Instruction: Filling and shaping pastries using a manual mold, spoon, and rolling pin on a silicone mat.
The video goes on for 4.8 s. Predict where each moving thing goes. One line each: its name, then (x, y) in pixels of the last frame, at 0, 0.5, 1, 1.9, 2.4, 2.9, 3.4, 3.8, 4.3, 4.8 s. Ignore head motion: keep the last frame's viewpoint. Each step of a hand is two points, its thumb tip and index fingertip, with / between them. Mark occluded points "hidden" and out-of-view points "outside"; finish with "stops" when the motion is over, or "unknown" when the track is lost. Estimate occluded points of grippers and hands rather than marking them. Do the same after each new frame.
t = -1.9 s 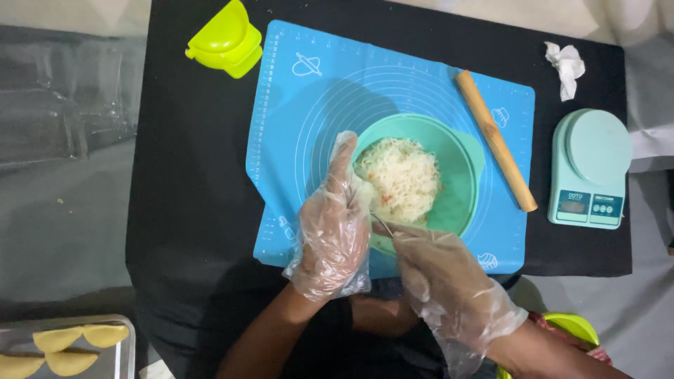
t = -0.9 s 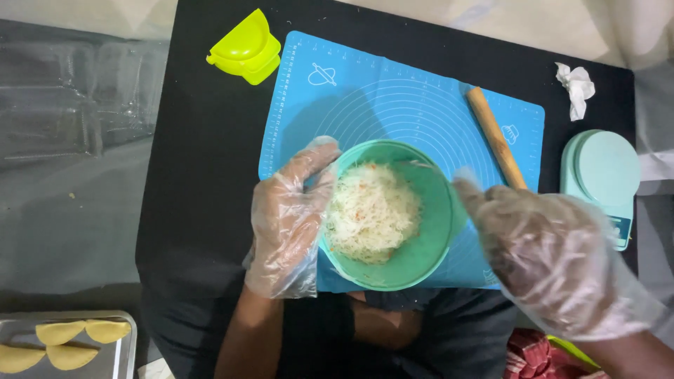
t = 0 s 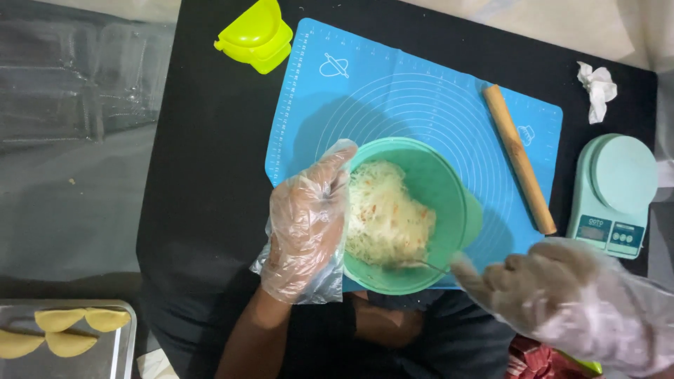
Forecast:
teal bowl of noodle filling: (400, 215) (401, 215) (402, 215) (397, 214) (403, 214) (402, 214) (405, 213) (403, 211) (335, 207) (223, 176)
metal spoon: (423, 265) (427, 229) (436, 236) (422, 235) (428, 203) (431, 219) (427, 213) (426, 215) (395, 198) (262, 139)
left hand: (340, 175)/(348, 146) (346, 176)/(350, 147) (349, 177)/(355, 147) (343, 173)/(349, 146) (351, 172)/(355, 147) (345, 173)/(354, 146) (353, 175)/(357, 148) (345, 177)/(345, 141) (295, 195)/(306, 163) (166, 228)/(147, 208)
right hand: (502, 271)/(449, 257) (501, 233)/(459, 227) (455, 226)/(435, 223) (464, 250)/(445, 232) (464, 233)/(453, 213) (481, 230)/(458, 226) (453, 256)/(447, 255) (450, 216)/(463, 226) (501, 201)/(509, 175) (535, 258)/(536, 242)

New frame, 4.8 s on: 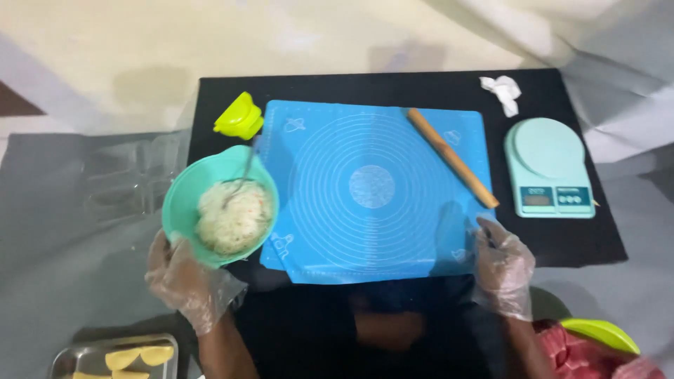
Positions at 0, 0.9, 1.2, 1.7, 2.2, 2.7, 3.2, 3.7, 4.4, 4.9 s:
blue silicone baking mat: (372, 187) (372, 186) (369, 187) (370, 189) (375, 184) (366, 187) (357, 188) (355, 190) (364, 185) (366, 183)
wooden rolling pin: (453, 158) (475, 165) (494, 180) (499, 182) (493, 153) (506, 182) stops
left hand: (184, 241)/(173, 232) (277, 248)/(250, 253) (263, 246)/(253, 259) (238, 287)/(232, 298) (361, 193)/(354, 191) (349, 112)/(345, 96) (342, 105)/(337, 108) (350, 114)/(346, 106) (356, 109)/(355, 95) (335, 102)/(334, 98)
right hand: (481, 230)/(479, 217) (467, 192)/(469, 193) (472, 213)/(475, 208) (470, 214)/(476, 199) (489, 142)/(492, 139) (465, 118)/(472, 108) (488, 112)/(481, 119) (470, 114)/(467, 118) (473, 102)/(471, 103) (470, 101)/(468, 104)

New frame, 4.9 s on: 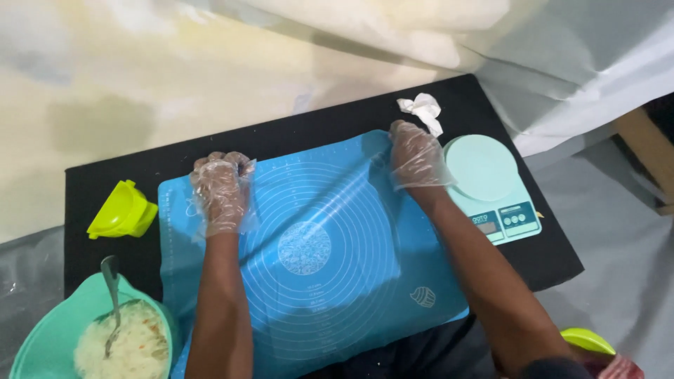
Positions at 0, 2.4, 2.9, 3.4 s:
crumpled white tissue: (423, 109) (286, 274) (283, 176) (294, 126)
left hand: (248, 166)/(246, 161) (265, 349)/(224, 319) (258, 355)/(237, 322) (250, 351)/(238, 318)
right hand: (396, 137)/(395, 138) (282, 282)/(258, 280) (278, 181)/(283, 180) (281, 130)/(285, 130)

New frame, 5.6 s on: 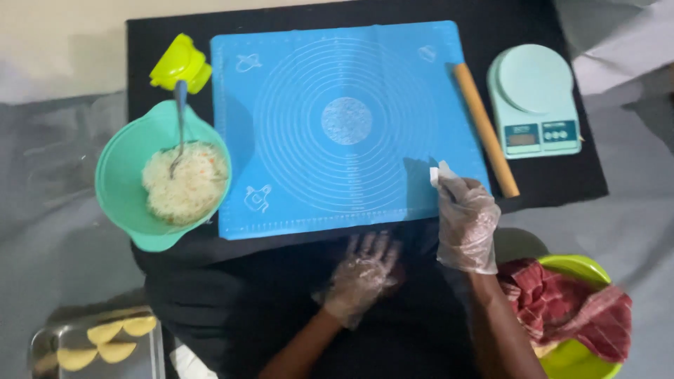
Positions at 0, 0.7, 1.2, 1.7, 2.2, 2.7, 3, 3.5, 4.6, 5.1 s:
crumpled white tissue: (439, 176) (258, 182) (327, 219) (435, 188) (419, 148) (305, 56) (476, 14) (475, 7) (439, 8) (498, 5)
left hand: (390, 277)/(397, 246) (228, 266)/(232, 267) (261, 239)/(259, 222) (193, 213)/(229, 213) (257, 222)/(271, 212) (336, 165)/(300, 118) (337, 163)/(302, 118) (332, 162)/(300, 118) (334, 166)/(301, 125) (331, 165)/(299, 125)
right hand: (425, 185)/(428, 177) (263, 188)/(275, 180) (333, 237)/(324, 231) (436, 190)/(432, 186) (416, 142)/(413, 146) (313, 43)/(306, 47) (462, 21)/(457, 9) outside/(488, 1) (446, 4)/outside (500, 20)/(502, 26)

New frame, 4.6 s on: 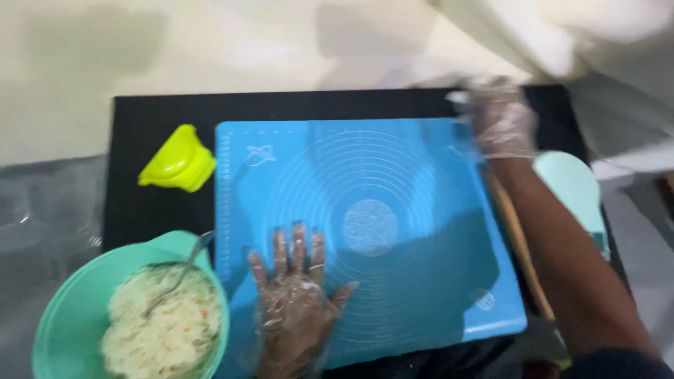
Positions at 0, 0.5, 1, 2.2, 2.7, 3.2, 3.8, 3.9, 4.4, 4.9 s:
wooden rolling pin: (518, 238) (518, 238) (518, 238) (404, 320) outside outside outside outside outside (468, 270)
crumpled white tissue: (461, 101) (520, 103) (517, 133) (522, 361) outside (498, 365) outside outside outside (496, 321)
left hand: (355, 285)/(319, 234) (353, 285)/(317, 235) (348, 283)/(308, 235) outside unknown
right hand: (470, 99)/(474, 88) (522, 118)/(523, 124) (516, 128)/(517, 135) (492, 348)/(488, 317) outside (473, 372)/(459, 359) outside outside outside (469, 314)/(464, 318)

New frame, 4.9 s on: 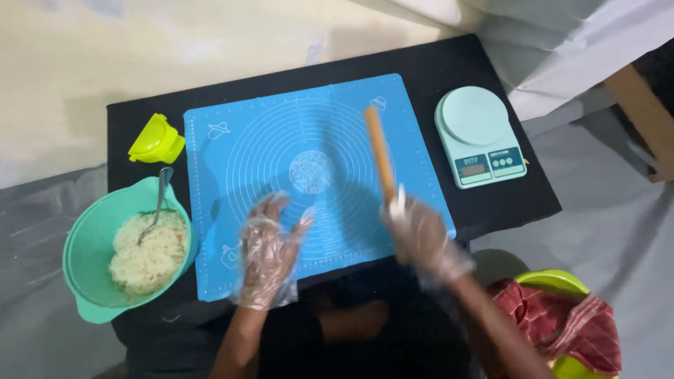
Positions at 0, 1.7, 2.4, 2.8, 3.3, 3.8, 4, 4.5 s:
wooden rolling pin: (386, 181) (427, 88) stops
crumpled white tissue: (397, 205) (275, 190) (191, 210) (207, 122) (220, 130) stops
left hand: (295, 224)/(290, 209) (260, 283)/(210, 258) (255, 289)/(214, 269) (262, 296)/(222, 276) (260, 294)/(222, 274) (262, 292)/(221, 275) (262, 291)/(220, 278) (258, 291)/(221, 271)
right hand: (382, 208)/(387, 218) (317, 188)/(312, 186) (228, 226)/(223, 225) (256, 144)/(248, 134) (221, 208)/(215, 202) (219, 188)/(222, 193) (166, 206)/(155, 212) (253, 151)/(239, 133)

